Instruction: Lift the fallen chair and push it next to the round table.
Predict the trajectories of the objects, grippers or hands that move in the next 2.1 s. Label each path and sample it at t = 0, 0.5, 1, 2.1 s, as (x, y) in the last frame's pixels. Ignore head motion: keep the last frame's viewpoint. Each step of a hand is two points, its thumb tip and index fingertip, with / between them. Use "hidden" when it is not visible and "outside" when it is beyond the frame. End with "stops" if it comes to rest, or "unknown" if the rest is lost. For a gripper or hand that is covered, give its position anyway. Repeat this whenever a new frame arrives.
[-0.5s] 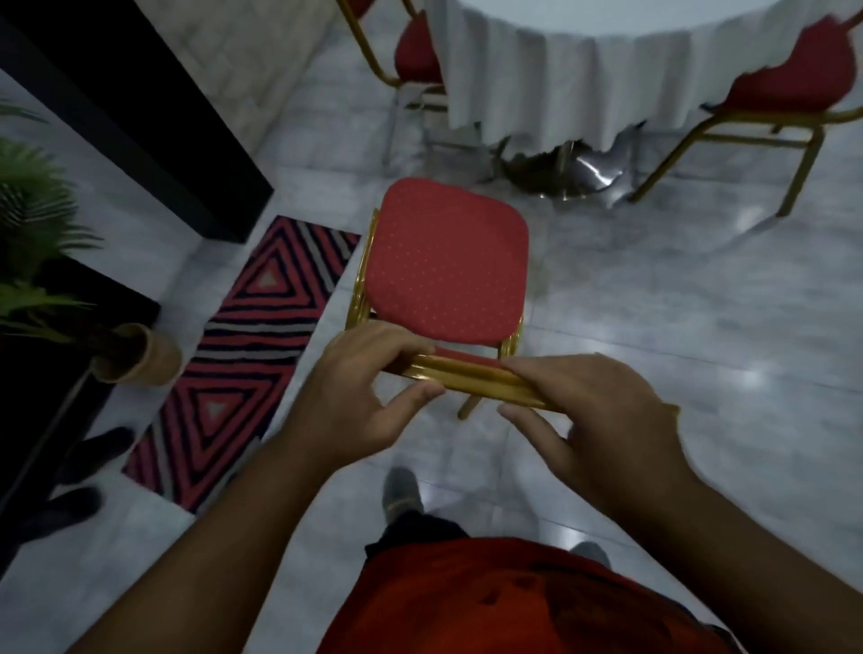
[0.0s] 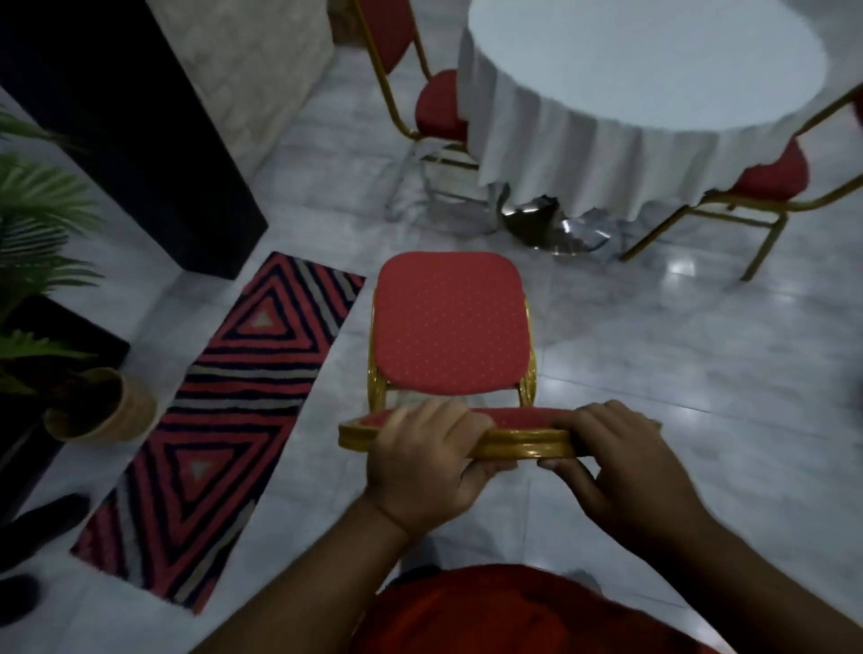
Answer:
red padded chair with gold frame: (453, 361) (564, 306) (691, 200) (658, 158)
left hand: (509, 450)/(482, 429) (613, 391)/(583, 367) (689, 212)/(664, 235) (679, 190)/(654, 195)
right hand: (541, 457)/(545, 431) (636, 397)/(642, 379) (727, 230)/(718, 247) (708, 192)/(722, 208)

